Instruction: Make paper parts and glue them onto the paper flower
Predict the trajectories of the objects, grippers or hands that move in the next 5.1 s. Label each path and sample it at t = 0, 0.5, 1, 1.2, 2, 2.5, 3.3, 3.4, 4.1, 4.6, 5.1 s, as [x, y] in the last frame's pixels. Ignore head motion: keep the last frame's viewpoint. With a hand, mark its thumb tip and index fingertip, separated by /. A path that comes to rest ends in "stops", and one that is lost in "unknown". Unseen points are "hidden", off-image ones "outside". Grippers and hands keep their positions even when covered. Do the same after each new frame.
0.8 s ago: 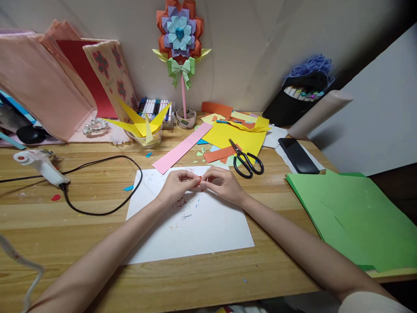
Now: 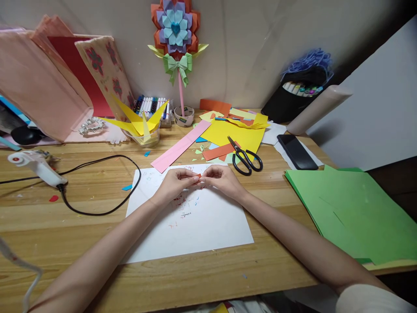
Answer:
left hand: [202, 178]/[201, 179] [203, 177]/[198, 178] [201, 177]/[198, 174] [202, 178]/[197, 171] [202, 179]/[197, 171] [200, 177]/[197, 169] [200, 177]/[196, 171] [199, 173]/[199, 178] [203, 181]/[203, 184] [203, 181]/[201, 186] [201, 179]/[199, 183]

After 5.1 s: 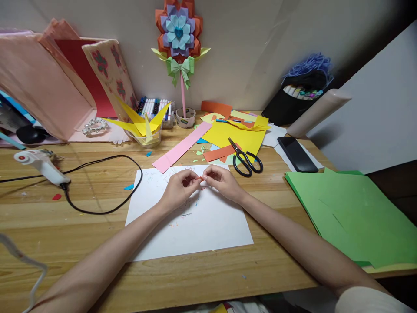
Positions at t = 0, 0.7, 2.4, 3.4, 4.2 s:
small folded orange paper piece: [201, 179] [203, 175] outside [108, 169] [109, 169]
white hot glue gun: [42, 163] [42, 163] hidden [136, 171] [137, 172]
left hand: [203, 179]/[200, 183] [201, 175]/[207, 181] outside [109, 171]/[105, 176] [109, 171]/[107, 176]
right hand: [203, 177]/[204, 179] [208, 180]/[204, 179] [31, 171]/[37, 175] [143, 185]/[147, 194] [145, 185]/[150, 195]

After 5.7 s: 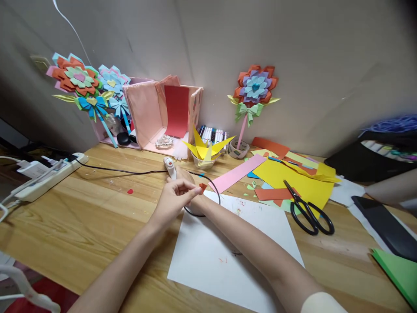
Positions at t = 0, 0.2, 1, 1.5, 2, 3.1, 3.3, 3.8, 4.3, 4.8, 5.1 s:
small folded orange paper piece: [203, 186] [204, 189] [209, 211] [209, 212] [208, 209] [210, 198] [210, 194] [208, 191] [208, 197] [198, 188] [181, 176]
left hand: [203, 189]/[199, 192] [204, 190]/[201, 193] [209, 213]/[205, 213] [210, 212]/[206, 213] [208, 210]/[205, 212] [212, 203]/[207, 199] [215, 204]/[208, 199] [210, 196]/[206, 198] [207, 202]/[206, 202] [196, 190]/[193, 190] [178, 178]/[175, 175]

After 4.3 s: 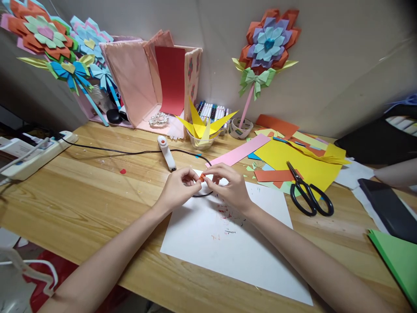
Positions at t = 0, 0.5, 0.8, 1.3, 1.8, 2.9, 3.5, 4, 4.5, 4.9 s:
small folded orange paper piece: [202, 177] [191, 169] [172, 155] [141, 144] [148, 153] [149, 152] [151, 153] [152, 153] [151, 154] [149, 146]
white hot glue gun: [166, 152] [166, 152] [166, 152] [169, 148] [181, 161] [180, 162] [179, 162] [178, 161] [178, 160] [179, 155]
left hand: [200, 183]/[199, 182] [189, 170]/[186, 171] [168, 157]/[164, 154] [136, 148]/[134, 146] [143, 154]/[142, 151] [145, 154]/[145, 151] [146, 154]/[145, 151] [146, 155]/[146, 152] [148, 156]/[148, 153] [144, 150]/[142, 148]
right hand: [207, 179]/[203, 176] [199, 167]/[195, 169] [182, 154]/[179, 157] [163, 156]/[164, 156] [174, 172]/[174, 176] [174, 174]/[177, 179] [174, 173]/[174, 175] [174, 173]/[174, 175] [174, 173]/[173, 173] [174, 165]/[174, 167]

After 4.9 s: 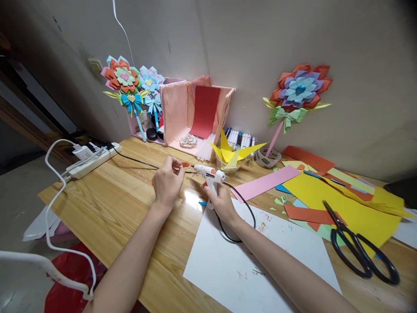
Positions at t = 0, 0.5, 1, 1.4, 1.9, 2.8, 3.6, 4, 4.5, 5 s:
small folded orange paper piece: [185, 164] [218, 180] [228, 192] [227, 194] [228, 195] [229, 196] [230, 202] [228, 204] [228, 201] [229, 204]
white hot glue gun: [211, 177] [193, 165] [198, 171] stops
left hand: [180, 167]/[180, 165] [214, 184]/[207, 182] [228, 192]/[215, 189] [226, 194]/[214, 191] [227, 196]/[217, 193] [232, 200]/[219, 190] [232, 207]/[220, 190] [231, 205]/[220, 189] [231, 204]/[219, 188] [231, 206]/[221, 191]
right hand: [205, 185]/[202, 186] [192, 182]/[191, 182] [233, 196]/[228, 196] [233, 195]/[229, 196] [232, 196]/[229, 198] [232, 196]/[234, 202] [230, 195]/[228, 202] [229, 201]/[227, 202] [230, 199]/[227, 198] [243, 188]/[239, 194]

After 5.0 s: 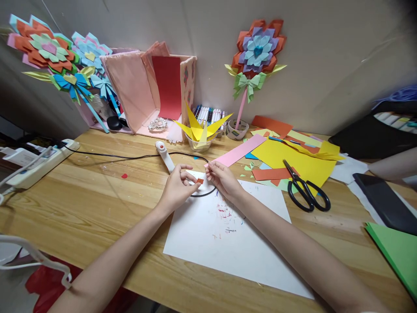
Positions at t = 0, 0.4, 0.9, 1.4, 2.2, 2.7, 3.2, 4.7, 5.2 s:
small folded orange paper piece: [200, 181] [200, 182] [198, 182] [198, 180] [198, 183] [200, 183] [200, 183] [196, 176] [191, 170]
left hand: [201, 183]/[192, 170] [201, 183]/[193, 170] [200, 184]/[195, 170] [199, 181]/[193, 169] [199, 184]/[195, 170] [200, 186]/[195, 172] [200, 185]/[194, 171] [198, 178]/[191, 167] [194, 174]/[194, 170]
right hand: [209, 163]/[208, 169] [202, 173]/[201, 174] [200, 180]/[203, 173] [203, 175]/[205, 176] [199, 182]/[205, 178] [205, 170]/[203, 168] [200, 176]/[200, 181] [199, 176]/[202, 177] [208, 166]/[204, 174]

